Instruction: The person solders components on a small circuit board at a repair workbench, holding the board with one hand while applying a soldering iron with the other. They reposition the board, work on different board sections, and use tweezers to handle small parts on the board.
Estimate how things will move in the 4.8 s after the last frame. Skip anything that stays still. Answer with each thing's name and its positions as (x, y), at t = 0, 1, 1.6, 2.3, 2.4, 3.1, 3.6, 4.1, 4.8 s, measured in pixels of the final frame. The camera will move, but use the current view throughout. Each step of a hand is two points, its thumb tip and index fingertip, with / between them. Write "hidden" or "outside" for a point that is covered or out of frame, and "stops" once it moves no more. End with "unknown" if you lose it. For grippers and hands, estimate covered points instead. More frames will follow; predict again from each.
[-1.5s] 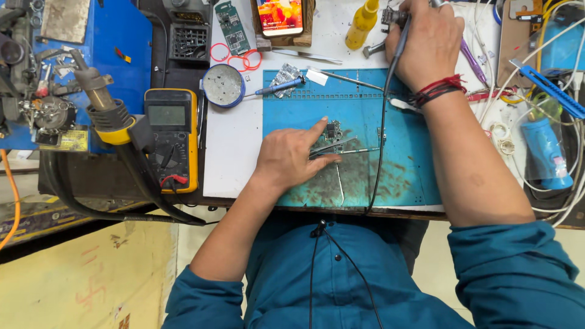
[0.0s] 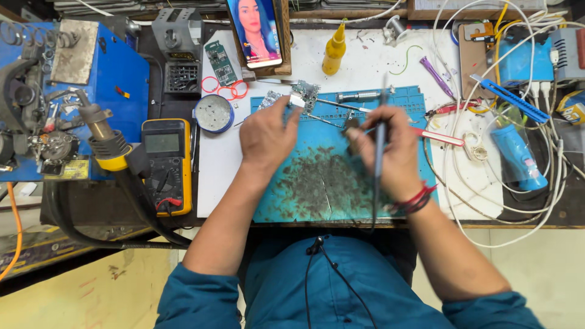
soldering iron with dark handle: (379, 151) (332, 165) (368, 183) (374, 188) (375, 188) (372, 188) stops
metal tweezers: hidden (266, 171) (280, 163) (286, 159) (288, 159) stops
small circuit board with metal shield: (352, 128) (312, 150) (319, 168) (318, 162) stops
left hand: (299, 110)/(288, 99) (282, 167)/(275, 147) (309, 165)/(306, 160) (313, 157)/(309, 158) stops
right hand: (352, 132)/(369, 118) (317, 174)/(322, 151) (353, 173)/(358, 161) (352, 171)/(356, 176) (352, 171)/(356, 176) (350, 171)/(355, 177) (350, 171)/(356, 177) (348, 172)/(353, 177) (347, 171)/(352, 175)

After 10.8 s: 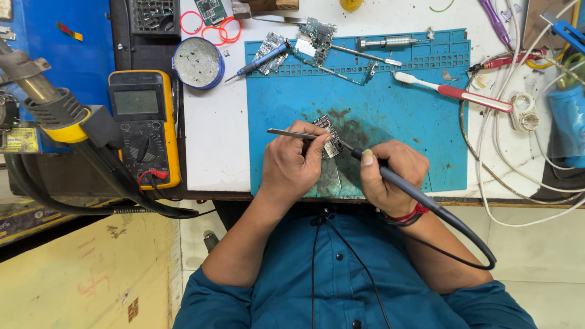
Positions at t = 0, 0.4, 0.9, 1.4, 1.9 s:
soldering iron with dark handle: (391, 175) (391, 174) (396, 176) (348, 160) (343, 156)
metal tweezers: (297, 134) (297, 134) (296, 133) (260, 130) (251, 132)
left hand: (329, 134)/(320, 135) (329, 133)/(320, 134) (328, 134)/(321, 135) (298, 127)/(294, 121) (289, 126)/(284, 119)
right hand: (366, 152)/(373, 159) (367, 151)/(374, 158) (369, 149)/(373, 148) (331, 159)/(332, 124) (320, 160)/(328, 119)

